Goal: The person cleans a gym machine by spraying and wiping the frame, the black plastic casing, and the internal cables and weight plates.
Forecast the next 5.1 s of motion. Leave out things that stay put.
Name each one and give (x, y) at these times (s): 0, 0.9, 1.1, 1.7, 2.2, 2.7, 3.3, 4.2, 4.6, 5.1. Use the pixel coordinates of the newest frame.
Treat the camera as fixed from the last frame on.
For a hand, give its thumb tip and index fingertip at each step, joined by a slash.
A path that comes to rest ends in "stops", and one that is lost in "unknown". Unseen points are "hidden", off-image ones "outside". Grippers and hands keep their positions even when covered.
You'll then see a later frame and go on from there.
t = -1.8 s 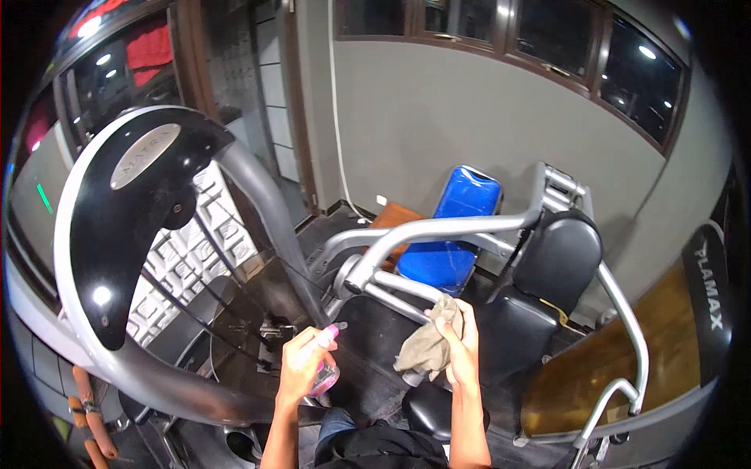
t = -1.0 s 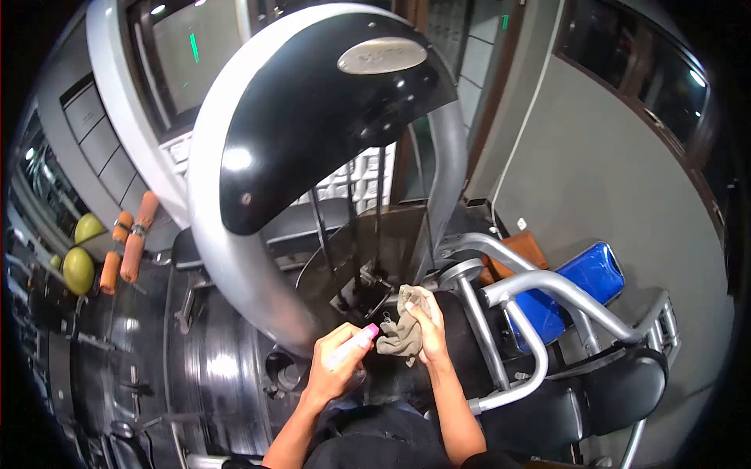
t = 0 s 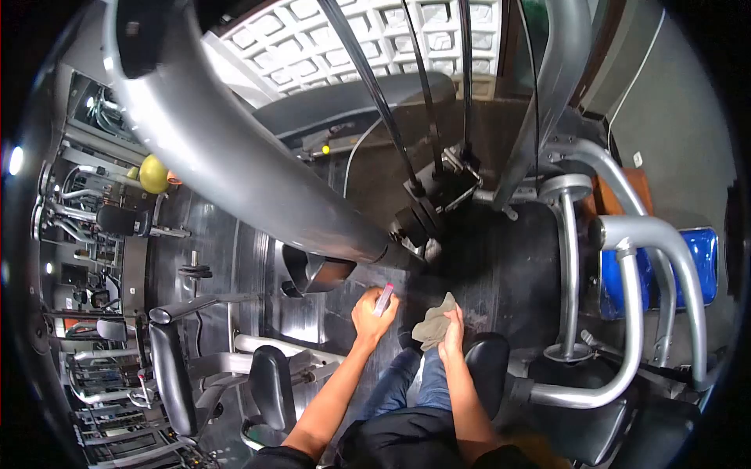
clear spray bottle with pink nozzle: (383, 304) (376, 307) (363, 323) (361, 323) (362, 324) (351, 329) (345, 336) (333, 341) (320, 343) (319, 338)
beige cleaning cloth: (433, 324) (409, 292) (403, 271) (410, 273) (386, 279) (374, 278) (400, 268) (361, 275) (379, 272) (380, 274)
left hand: (395, 294)/(385, 295) (387, 294)/(380, 299) (369, 301)/(369, 311) (364, 299)/(365, 311) (362, 301)/(366, 311) (348, 305)/(352, 312) (344, 311)/(348, 320) (331, 318)/(335, 327) (317, 320)/(323, 328) (316, 316)/(323, 322)
right hand: (447, 309)/(449, 296) (415, 280)/(423, 273) (409, 263)/(417, 255) (412, 253)/(417, 249) (396, 269)/(409, 264) (386, 268)/(380, 261) (407, 254)/(415, 249) (379, 259)/(369, 252) (386, 260)/(383, 255) (386, 262)/(396, 258)

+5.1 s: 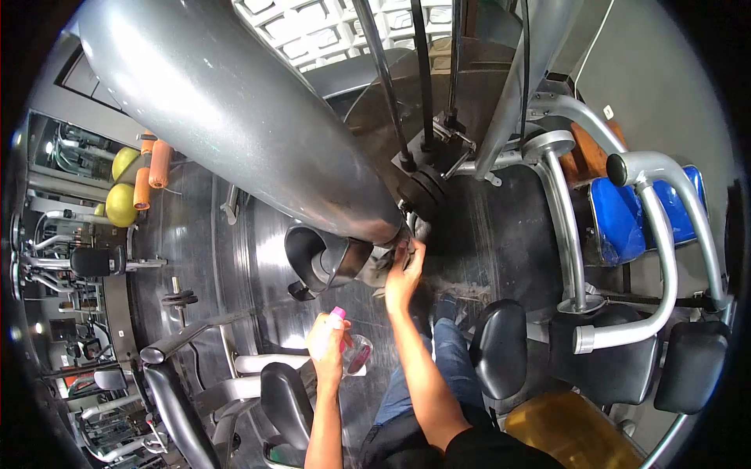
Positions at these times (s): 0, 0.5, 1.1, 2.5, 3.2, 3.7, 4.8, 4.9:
clear spray bottle with pink nozzle: (345, 342) (344, 332) (331, 311) (333, 313) (335, 313) (333, 315) (338, 313) (341, 308)
beige cleaning cloth: (395, 256) (403, 232) (376, 267) (406, 245) (405, 244) (388, 256) (403, 239) (407, 232)
left hand: (337, 317)/(345, 323) (345, 320)/(348, 317) (349, 301)/(350, 293) (336, 277)/(352, 278) (329, 275)/(346, 273) (327, 272)/(348, 272) (334, 273)/(350, 271) (333, 270)/(350, 265)
right hand: (402, 240)/(409, 235) (405, 212)/(408, 201) (396, 240)/(389, 236) (406, 228)/(414, 221) (402, 246)/(402, 227) (380, 256)/(382, 243) (404, 215)/(410, 203) (402, 206)/(406, 195)

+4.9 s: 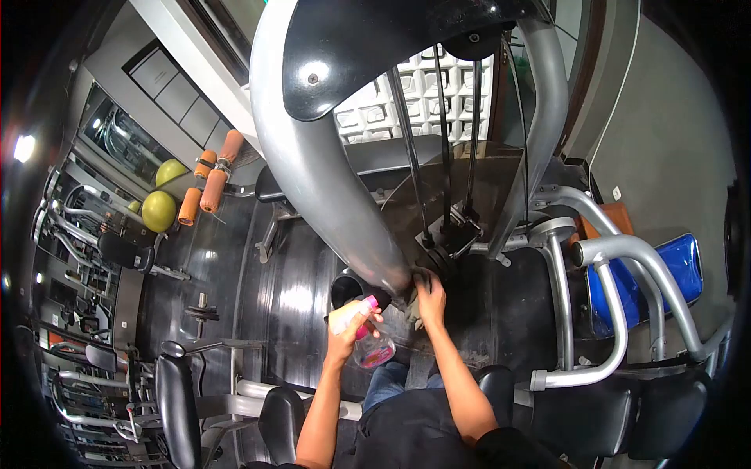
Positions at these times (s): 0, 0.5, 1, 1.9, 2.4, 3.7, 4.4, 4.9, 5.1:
clear spray bottle with pink nozzle: (365, 332) (370, 324) (371, 325) (369, 326) (363, 332) (292, 312) (278, 299) (287, 269) (295, 267)
beige cleaning cloth: (418, 293) (406, 248) (413, 266) (402, 258) (405, 295) (350, 267) (363, 246) (395, 273) (402, 272)
left hand: (365, 305)/(376, 306) (365, 300)/(377, 300) (358, 310)/(369, 306) (355, 309)/(369, 304) (343, 308)/(361, 306) (288, 285)/(307, 292) (283, 285)/(301, 290) (294, 258)/(312, 259) (303, 256)/(320, 255)
right hand: (417, 274)/(421, 267) (401, 223)/(399, 215) (411, 248)/(409, 240) (392, 259)/(396, 240) (399, 300)/(399, 283) (356, 269)/(342, 252) (366, 242)/(359, 223) (385, 271)/(391, 261) (396, 267)/(404, 256)

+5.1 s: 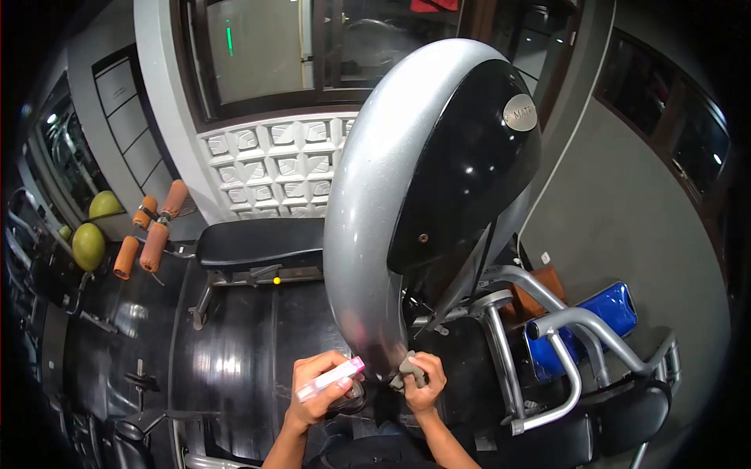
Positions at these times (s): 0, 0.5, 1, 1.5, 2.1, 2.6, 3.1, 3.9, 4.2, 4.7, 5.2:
clear spray bottle with pink nozzle: (336, 386) (369, 393) (367, 391) (365, 391) (360, 407) (331, 382) (295, 373) (282, 365) (300, 374) (323, 380) (311, 364)
beige cleaning cloth: (410, 371) (414, 323) (404, 333) (412, 336) (399, 309) (401, 352) (384, 304) (367, 262) (404, 333) (412, 305) (372, 320)
left hand: (349, 378)/(355, 371) (360, 376)/(370, 364) (357, 374)/(363, 364) (353, 374)/(362, 364) (343, 387)/(355, 371) (326, 343)/(340, 340) (293, 344)/(312, 338) (248, 337)/(316, 339) (290, 353)/(332, 354) (313, 354)/(345, 351) (299, 341)/(330, 329)
right hand: (402, 366)/(411, 357) (403, 309)/(396, 293) (390, 312)/(380, 301) (402, 340)/(402, 323) (386, 313)/(399, 293) (394, 360)/(398, 345) (373, 302)/(378, 279) (366, 270)/(361, 237) (391, 326)/(405, 309) (409, 270)/(411, 255) (371, 325)/(367, 298)

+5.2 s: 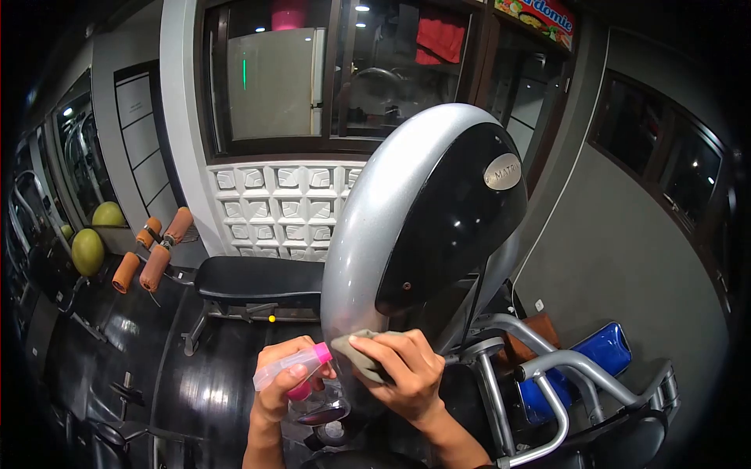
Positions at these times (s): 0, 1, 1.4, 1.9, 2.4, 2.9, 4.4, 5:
clear spray bottle with pink nozzle: (305, 388) (318, 367) (339, 385) (363, 383) (368, 385) (349, 373) (319, 336) (363, 338)
beige cleaning cloth: (361, 355) (411, 305) (393, 289) (463, 268) (458, 270) (424, 276) (404, 178) (462, 163)
left hand: (297, 366)/(324, 361) (320, 335)/(351, 345) (333, 343)/(361, 350) (344, 345)/(370, 346) (343, 343)/(369, 345) (324, 318)/(356, 320) (288, 264)/(340, 283) (334, 275)/(370, 298)
right hand: (361, 360)/(358, 335) (416, 309)/(411, 286) (401, 291)/(395, 263) (458, 270)/(463, 248) (456, 272)/(459, 250) (424, 279)/(423, 257) (401, 178)/(406, 161) (455, 167)/(457, 148)

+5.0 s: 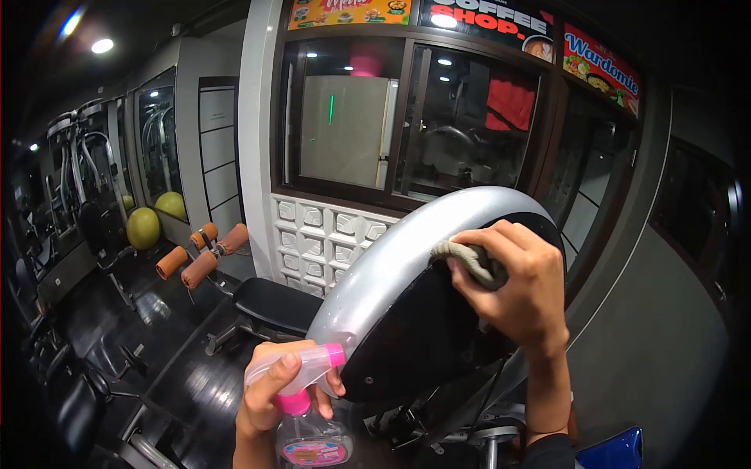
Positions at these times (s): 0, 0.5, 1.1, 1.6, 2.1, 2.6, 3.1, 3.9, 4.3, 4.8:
clear spray bottle with pink nozzle: (303, 410) (338, 421) (347, 426) (380, 441) (417, 439) (457, 417) (444, 421) (368, 385) (349, 362) (341, 359)
beige cleaning cloth: (469, 263) (478, 309) (481, 343) (458, 379) (458, 386) (538, 346) (494, 353) (531, 309) (473, 330) (463, 306)
left hand: (286, 351)/(334, 377) (339, 367)/(366, 385) (333, 378)/(361, 381) (378, 402)/(391, 400) (419, 400)/(424, 397) (479, 357)/(468, 373) (447, 362)/(449, 371) (394, 282)/(400, 325) (385, 267)/(396, 311) (372, 265)/(389, 307)
right hand: (461, 265)/(465, 245) (475, 311)/(478, 289) (477, 345)/(485, 324) (452, 386)/(458, 364) (450, 392)/(460, 371) (526, 343)/(537, 326) (489, 358)/(497, 337) (515, 311)/(525, 291) (470, 331)/(476, 305) (454, 304)/(457, 285)

